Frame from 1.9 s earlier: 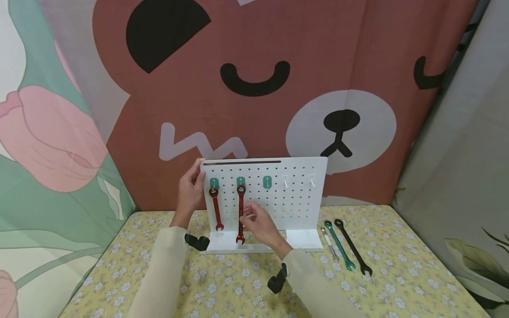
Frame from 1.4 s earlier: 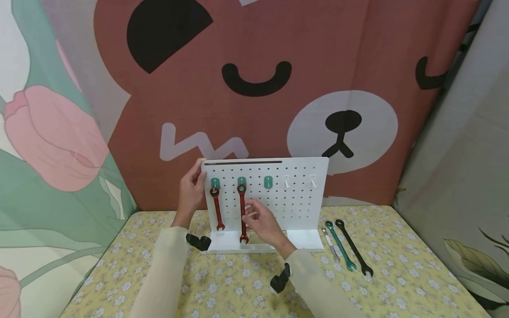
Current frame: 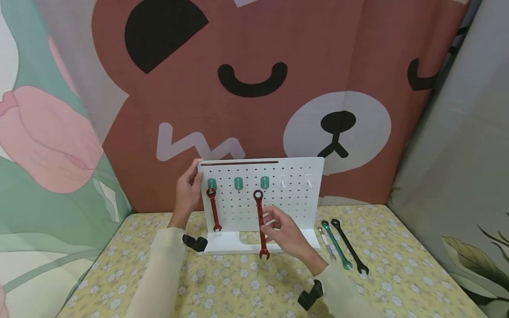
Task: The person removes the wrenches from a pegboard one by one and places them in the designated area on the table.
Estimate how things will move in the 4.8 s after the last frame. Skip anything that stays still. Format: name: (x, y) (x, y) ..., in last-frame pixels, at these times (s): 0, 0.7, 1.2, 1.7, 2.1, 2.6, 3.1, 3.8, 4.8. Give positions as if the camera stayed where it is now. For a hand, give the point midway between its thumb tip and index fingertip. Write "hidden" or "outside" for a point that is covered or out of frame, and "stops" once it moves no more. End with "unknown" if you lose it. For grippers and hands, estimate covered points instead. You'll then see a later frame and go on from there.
long red wrench: (261, 224) (300, 242) (329, 241) (344, 238) (353, 241) (359, 242) stops
right hand: (262, 220) (300, 234) (329, 232) (345, 231) (354, 233) (359, 235) (359, 236) (359, 239) (315, 219)

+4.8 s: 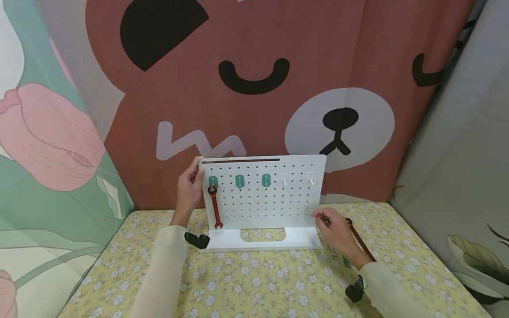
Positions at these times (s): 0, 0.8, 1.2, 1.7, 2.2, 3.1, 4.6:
right hand: (317, 217) (258, 219) (240, 213) (230, 211) (220, 210) (215, 217) (223, 219)

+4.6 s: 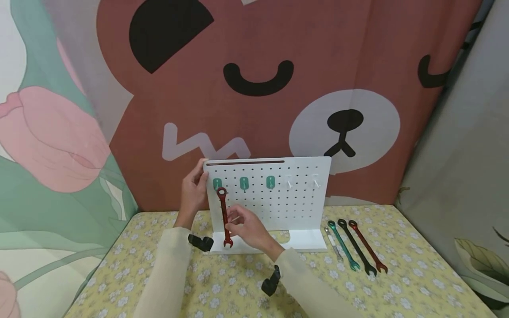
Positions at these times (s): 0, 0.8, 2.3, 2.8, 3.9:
shorter red wrench: (225, 217) (284, 249) (379, 247) stops
right hand: (227, 221) (286, 250) (381, 245) stops

